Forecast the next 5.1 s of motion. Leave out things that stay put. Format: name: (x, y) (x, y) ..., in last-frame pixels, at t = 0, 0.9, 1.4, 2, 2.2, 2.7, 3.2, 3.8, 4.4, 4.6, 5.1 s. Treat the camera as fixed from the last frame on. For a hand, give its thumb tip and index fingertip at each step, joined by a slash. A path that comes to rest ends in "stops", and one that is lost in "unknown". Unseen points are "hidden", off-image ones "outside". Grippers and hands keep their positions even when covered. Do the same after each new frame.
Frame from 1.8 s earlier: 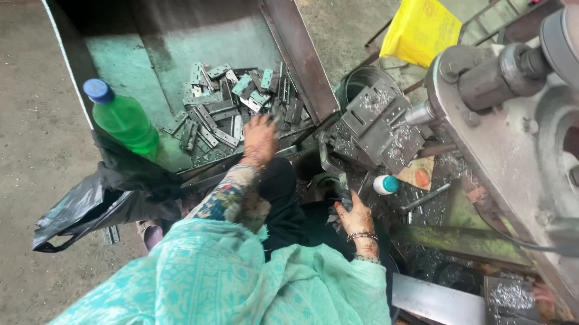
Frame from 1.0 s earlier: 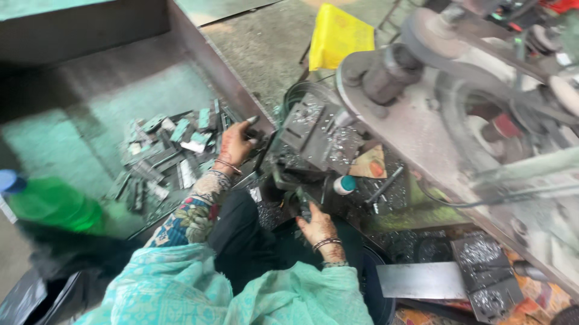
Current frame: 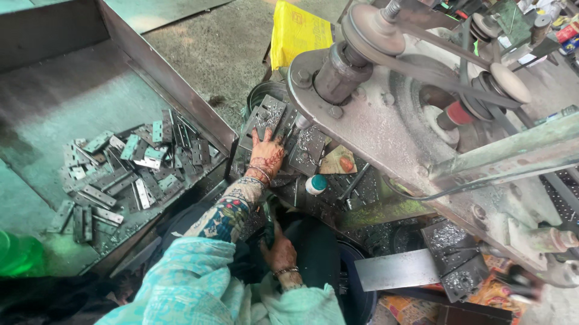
bent metal lever handle: (269, 217) (270, 213) (270, 211) (272, 218) (275, 206) (269, 216) (273, 204) (272, 208) (271, 202) (268, 208) (272, 207)
steel butt hinge: (286, 137) (286, 135) (287, 133) (293, 132) (291, 129) (293, 129) (276, 169) (294, 163) (282, 151) (283, 141) (289, 133)
left hand: (278, 152)/(281, 145) (278, 148)/(282, 141) (283, 143)/(286, 132) (281, 144)/(287, 135) (282, 143)/(286, 137) (289, 136)/(291, 129) (269, 183)/(273, 174) (280, 158)/(280, 151) (277, 164)/(278, 156) (278, 156)/(280, 151) (279, 147)/(283, 141)
right hand: (262, 241)/(277, 215) (266, 239)/(279, 214) (264, 239)/(277, 215) (262, 245)/(277, 222) (272, 233)/(283, 211) (262, 243)/(276, 220) (269, 229)/(281, 208) (300, 170)/(303, 165) (273, 218)/(281, 200) (266, 239)/(278, 213) (268, 236)/(280, 212)

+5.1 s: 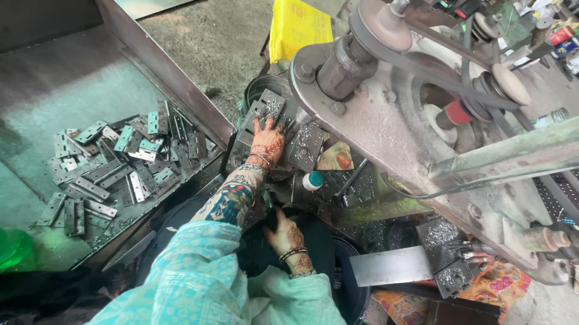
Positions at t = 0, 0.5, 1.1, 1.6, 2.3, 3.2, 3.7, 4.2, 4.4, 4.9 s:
bent metal lever handle: (269, 202) (269, 201) (272, 205) (274, 195) (276, 194) (276, 192) (277, 192) (274, 195) (273, 196) (270, 199)
dark steel butt hinge: (74, 217) (74, 217) (74, 217) (75, 209) (76, 204) (109, 152) (102, 138) (270, 188) (279, 185) (285, 158)
left hand: (277, 142)/(281, 137) (276, 145)/(279, 138) (266, 147)/(269, 134) (116, 210)/(102, 192) (109, 206)/(90, 194) (127, 162)/(130, 151) (117, 154)/(111, 134) (263, 191)/(254, 174) (266, 186)/(254, 168) (267, 151)/(262, 130)
right hand: (265, 231)/(277, 207) (264, 230)/(277, 206) (269, 231)/(280, 206) (278, 220)/(288, 200) (277, 218)/(287, 199) (276, 217)/(287, 199) (276, 219)/(288, 199) (268, 194)/(275, 181) (279, 191)/(284, 180) (292, 166)/(296, 155)

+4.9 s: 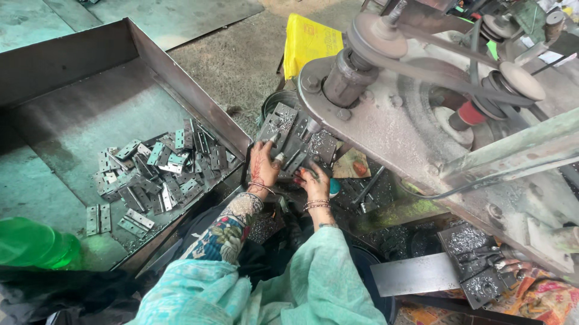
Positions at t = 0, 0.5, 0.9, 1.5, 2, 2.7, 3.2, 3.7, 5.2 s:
bent metal lever handle: (284, 206) (281, 203) (279, 215) (279, 217) (283, 208) (281, 214) (280, 210) (282, 216) (286, 204)
dark steel butt hinge: (291, 162) (292, 148) (295, 141) (294, 138) (295, 137) (299, 139) (298, 136) (298, 134) (289, 166)
left hand: (279, 159)/(274, 140) (287, 162)/(286, 162) (286, 156)/(287, 154) (288, 153)/(286, 152) (288, 153)/(288, 153) (292, 150)/(293, 148) (295, 151)/(293, 151) (291, 146)/(293, 145) (286, 178)/(287, 175)
right hand: (304, 174)/(308, 163) (275, 233)/(287, 204) (272, 242)/(286, 217) (273, 242)/(288, 220) (279, 234)/(291, 215) (277, 242)/(290, 218) (278, 237)/(290, 216) (277, 243)/(290, 220) (284, 229)/(295, 211)

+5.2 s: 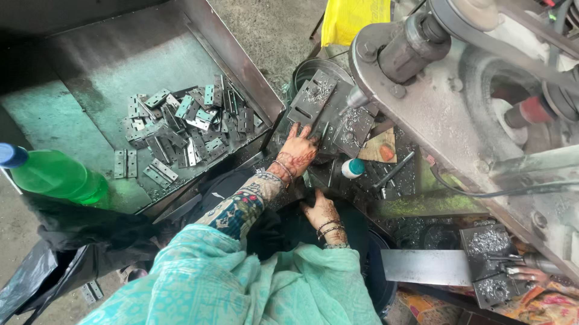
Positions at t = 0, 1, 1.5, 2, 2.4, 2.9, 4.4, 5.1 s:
bent metal lever handle: (307, 181) (305, 187) (301, 186) (302, 186) (298, 194) (295, 194) (312, 177) (317, 183)
dark steel butt hinge: (318, 142) (321, 136) (324, 122) (329, 116) (331, 112) (330, 110) hidden hidden
left hand: (310, 154)/(312, 151) (312, 139)/(319, 125) (314, 133)/(316, 130) (317, 128)/(322, 123) (317, 127)/(321, 120) (320, 125)/(324, 118) (189, 151)/(181, 140) (196, 153)/(184, 143)
right hand: (301, 204)/(314, 188) (324, 153)/(327, 144) (294, 214)/(310, 193) (296, 214)/(310, 192) (286, 221)/(303, 199) (285, 218)/(302, 197) (309, 200)/(320, 184) (314, 205)/(324, 188)

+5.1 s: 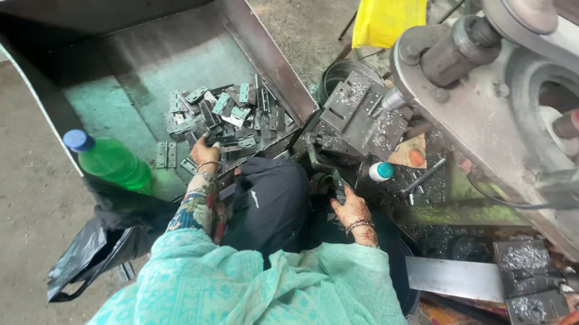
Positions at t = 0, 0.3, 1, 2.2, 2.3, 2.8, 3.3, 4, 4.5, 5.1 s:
bent metal lever handle: (337, 178) (335, 177) (327, 176) (313, 191) (318, 189) (314, 192) (322, 181) stops
steel butt hinge: (212, 138) (234, 108) (347, 124) (356, 109) (358, 107) (358, 104) (342, 128) (348, 135) (347, 129) (353, 119)
left hand: (219, 141)/(208, 131) (243, 115)/(235, 108) (341, 129)/(344, 118) (344, 119)/(345, 117) (346, 120)/(347, 119) (347, 116)/(350, 113) (334, 139)/(335, 135) (333, 137)/(337, 126) (341, 131)/(343, 122) (340, 131)/(344, 128)
right hand: (332, 200)/(343, 184) (329, 199)/(341, 184) (319, 197)/(333, 181) (301, 216)/(320, 198) (303, 217)/(320, 199) (302, 216)/(320, 197) (315, 206)/(330, 189) (348, 168)/(365, 154) (343, 153)/(350, 135) (313, 211)/(330, 190)

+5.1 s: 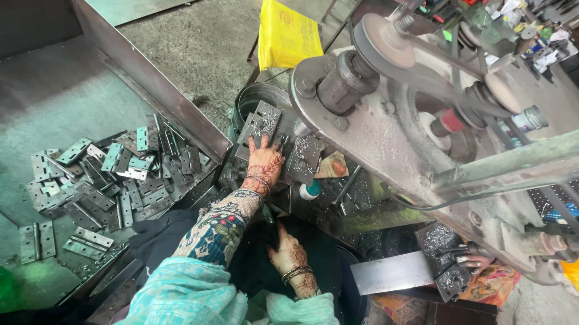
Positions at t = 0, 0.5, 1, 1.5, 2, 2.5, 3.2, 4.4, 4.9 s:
bent metal lever handle: (269, 217) (268, 220) (264, 225) (264, 228) (276, 208) (273, 207) stops
steel butt hinge: (283, 147) (284, 143) (283, 136) (287, 134) hidden hidden hidden hidden hidden
steel butt hinge: (88, 244) (88, 244) (88, 244) (88, 244) (88, 244) (112, 226) (233, 135) (144, 163) (193, 149)
left hand: (275, 162)/(277, 157) (275, 157)/(279, 150) (277, 153)/(283, 144) (281, 151)/(282, 145) (223, 161)/(222, 145) (124, 234)/(139, 218) (222, 143)/(231, 117) (135, 161)/(134, 138) (164, 147)/(179, 119)
right hand: (267, 248)/(279, 221) (268, 251)/(277, 225) (259, 254)/(272, 228) (258, 258)/(272, 233) (281, 233)/(288, 213) (278, 231)/(286, 209) (265, 242)/(271, 210) (127, 258)/(94, 257) outside

